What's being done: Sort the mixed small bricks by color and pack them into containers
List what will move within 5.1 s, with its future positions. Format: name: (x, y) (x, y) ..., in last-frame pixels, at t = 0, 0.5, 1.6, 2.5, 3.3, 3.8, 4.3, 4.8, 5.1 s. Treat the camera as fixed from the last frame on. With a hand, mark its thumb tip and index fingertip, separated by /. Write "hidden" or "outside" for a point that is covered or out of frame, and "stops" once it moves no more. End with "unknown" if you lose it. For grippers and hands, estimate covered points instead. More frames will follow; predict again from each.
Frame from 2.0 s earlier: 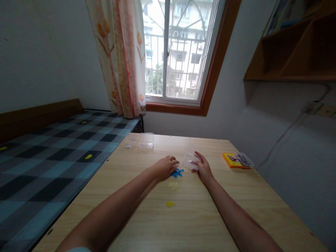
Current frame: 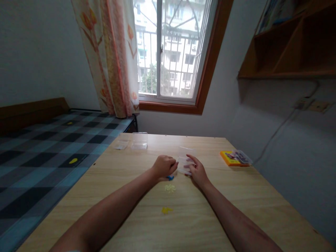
clear plastic hinged box: (184, 164) (182, 167) (185, 163) (185, 164) (187, 170) (186, 169) (185, 165) stops
small blue bricks: (171, 177) (184, 165) stops
left hand: (178, 164)/(173, 168) (184, 158)/(180, 162) (175, 172)/(172, 171) (170, 170)/(170, 171) (190, 163)/(191, 163) (192, 159)/(194, 160) (165, 176)/(166, 164) (172, 169)/(169, 168) (171, 168)/(168, 168)

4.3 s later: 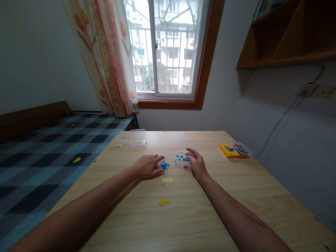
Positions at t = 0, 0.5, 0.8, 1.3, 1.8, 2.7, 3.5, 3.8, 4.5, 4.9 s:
small blue bricks: (165, 166) (165, 166) (165, 166) (165, 166) (165, 166) (187, 162) stops
left hand: (163, 170)/(164, 159) (170, 164)/(167, 163) (169, 163)/(166, 163) (170, 163)/(165, 164) (168, 164)/(164, 165) (190, 156)/(186, 157) (171, 169)/(168, 163) (171, 163)/(167, 164) (172, 156)/(167, 159) (188, 156)/(187, 156)

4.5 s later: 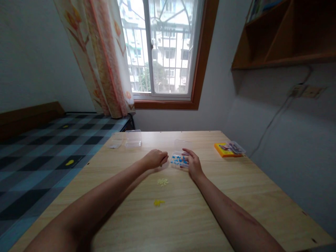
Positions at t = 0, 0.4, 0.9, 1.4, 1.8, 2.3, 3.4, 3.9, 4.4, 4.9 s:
clear plastic hinged box: (178, 160) (182, 161) (179, 160) (180, 159) (180, 160) (182, 162) (170, 162) (171, 163) (173, 163) (173, 159)
small blue bricks: (177, 160) (177, 160) (177, 160) (177, 160) (177, 160) (177, 160) (168, 165) (169, 166) (171, 166) (172, 161)
left hand: (167, 157)/(163, 160) (184, 157)/(182, 156) (162, 160)/(155, 161) (165, 164)/(158, 167) (162, 159)/(155, 162) (184, 158)/(178, 159) (164, 147)/(169, 154) (161, 147)/(168, 153) (169, 155)/(167, 153) (171, 155)/(169, 154)
right hand: (186, 158)/(182, 150) (186, 157)/(182, 150) (187, 158)/(182, 150) (187, 158)/(182, 150) (186, 158)/(182, 150) (185, 158)/(180, 151) (175, 158)/(176, 159) (177, 158)/(181, 155) (187, 149)/(178, 149) (177, 159)/(180, 151)

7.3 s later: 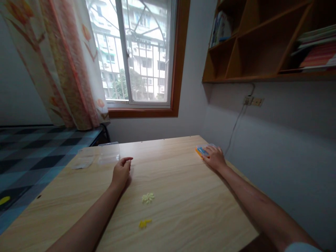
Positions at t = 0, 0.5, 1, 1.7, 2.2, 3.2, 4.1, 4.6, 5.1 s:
clear plastic hinged box: (109, 155) (109, 155) (110, 155) (149, 167) (159, 173) (159, 171) (164, 173) (160, 173) (160, 172)
small pale yellow bricks: (148, 198) (148, 198) (148, 198) (148, 198) (148, 198) hidden (142, 195) (161, 176) (161, 176)
left hand: (131, 161)/(132, 159) (131, 161)/(132, 160) (123, 164)/(123, 160) (146, 176)/(149, 175) (159, 189)/(153, 189) (154, 191)/(147, 194) (161, 171)/(156, 171) (151, 174)/(149, 175) (152, 191)/(147, 194)
right hand: (203, 154)/(203, 149) (203, 151)/(203, 146) (200, 151)/(197, 144) (173, 173)/(167, 169) (174, 172)/(168, 171) (175, 170)/(169, 169) (175, 170)/(169, 169) (173, 171)/(168, 170) (173, 172)/(168, 172)

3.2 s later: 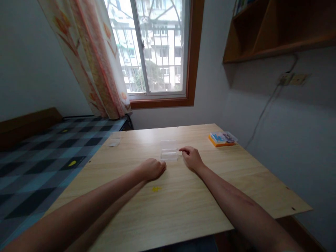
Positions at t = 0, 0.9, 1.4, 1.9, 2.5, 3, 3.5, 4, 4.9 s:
small pale yellow bricks: hidden (155, 170) (171, 156) stops
left hand: (165, 168)/(160, 170) (172, 153)/(168, 152) (162, 154)/(161, 155) (163, 168)/(160, 169) (161, 161)/(158, 164) (172, 153)/(171, 154) (157, 167)/(151, 165) (159, 169)/(153, 172) (160, 163)/(155, 166)
right hand: (184, 152)/(179, 151) (184, 152)/(178, 151) (182, 154)/(177, 152) (182, 154)/(177, 154) (182, 154)/(177, 154) (182, 155)/(177, 154) (171, 172)/(167, 169) (168, 171)/(168, 175) (180, 153)/(176, 152)

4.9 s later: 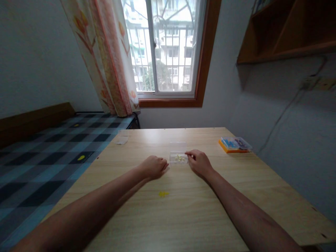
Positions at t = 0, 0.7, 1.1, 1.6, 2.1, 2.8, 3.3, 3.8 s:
clear plastic hinged box: (178, 156) (178, 156) (178, 156) (180, 157) (178, 156) (178, 158) (207, 144) (240, 137)
small pale yellow bricks: (179, 159) (179, 159) (179, 159) (180, 159) (178, 159) (178, 158) (207, 145) (240, 138)
left hand: (168, 165)/(162, 167) (161, 163)/(162, 164) (158, 174)/(161, 177) (171, 155)/(175, 155) (172, 165)/(171, 141) (171, 159)/(174, 158) (165, 149)/(167, 145) (163, 148)/(166, 145)
right hand: (189, 156)/(184, 155) (190, 158)/(186, 156) (192, 153)/(189, 148) (190, 152)/(191, 143) (184, 143)/(181, 144) (184, 165)/(181, 162) (211, 149)/(211, 143) (240, 141)/(245, 138)

